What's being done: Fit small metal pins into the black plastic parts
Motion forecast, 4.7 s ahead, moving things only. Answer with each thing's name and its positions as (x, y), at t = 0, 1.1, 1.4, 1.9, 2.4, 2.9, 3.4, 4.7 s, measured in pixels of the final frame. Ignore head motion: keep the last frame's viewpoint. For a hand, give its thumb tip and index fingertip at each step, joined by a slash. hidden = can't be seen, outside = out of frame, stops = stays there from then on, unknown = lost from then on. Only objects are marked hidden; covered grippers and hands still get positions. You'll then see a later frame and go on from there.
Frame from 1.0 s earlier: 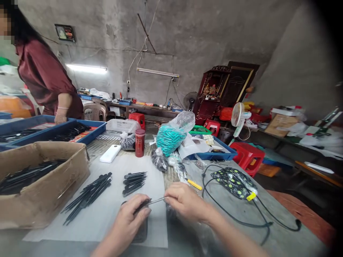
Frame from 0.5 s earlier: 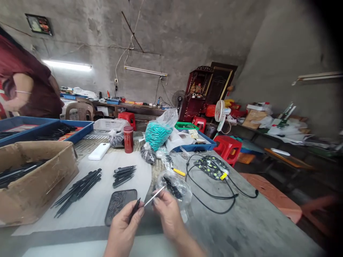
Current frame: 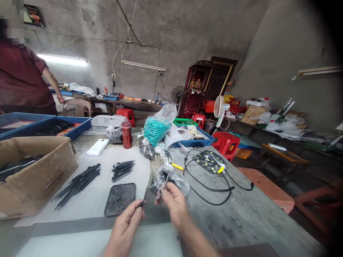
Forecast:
black plastic part: (141, 204) (138, 203) (140, 203) (140, 205) (141, 208) (139, 208) (141, 211) (138, 203)
thin metal tool: (164, 186) (155, 199) (155, 200) (156, 202) (155, 204) (153, 207) (154, 207) (159, 197)
left hand: (143, 210)/(145, 203) (137, 209)/(142, 204) (138, 209)/(143, 205) (138, 211)/(144, 206) (138, 211)/(144, 208) (135, 212)/(140, 207) (136, 213)/(142, 211) (137, 206)/(142, 203)
right hand: (162, 190)/(160, 193) (162, 200)/(161, 206) (162, 202)/(159, 206) (163, 202)/(161, 207) (165, 203)/(165, 209) (162, 207)/(163, 217) (163, 205)/(166, 211) (165, 196)/(166, 202)

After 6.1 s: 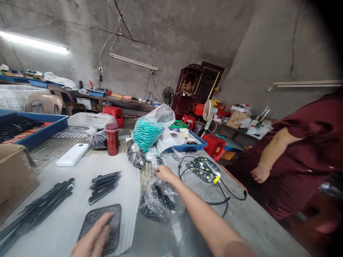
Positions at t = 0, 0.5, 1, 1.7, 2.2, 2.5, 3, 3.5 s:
black plastic part: (109, 219) (101, 218) (86, 218) (86, 219) (89, 220) (101, 221) (110, 227) (115, 230)
small metal pin: hidden hidden hidden hidden (103, 213) (110, 211) (117, 217) (120, 222)
right hand: (159, 175)/(156, 175) (159, 175)/(157, 176) (134, 181)/(131, 184) (109, 214)/(109, 212) (110, 211)/(107, 217) (115, 212)/(111, 212) (120, 220)/(116, 215) (125, 225)/(119, 223)

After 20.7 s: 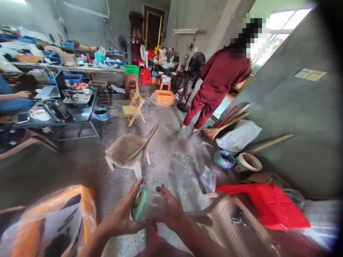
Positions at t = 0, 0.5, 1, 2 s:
clear jar with green lid: (150, 205) (171, 145) (182, 122) (171, 88)
left hand: (142, 221)/(139, 180) (169, 143)/(167, 131) (180, 113)/(179, 114) (171, 85)/(167, 85)
right hand: (160, 185)/(152, 197) (179, 141)/(173, 145) (189, 118)/(185, 122) (174, 86)/(173, 90)

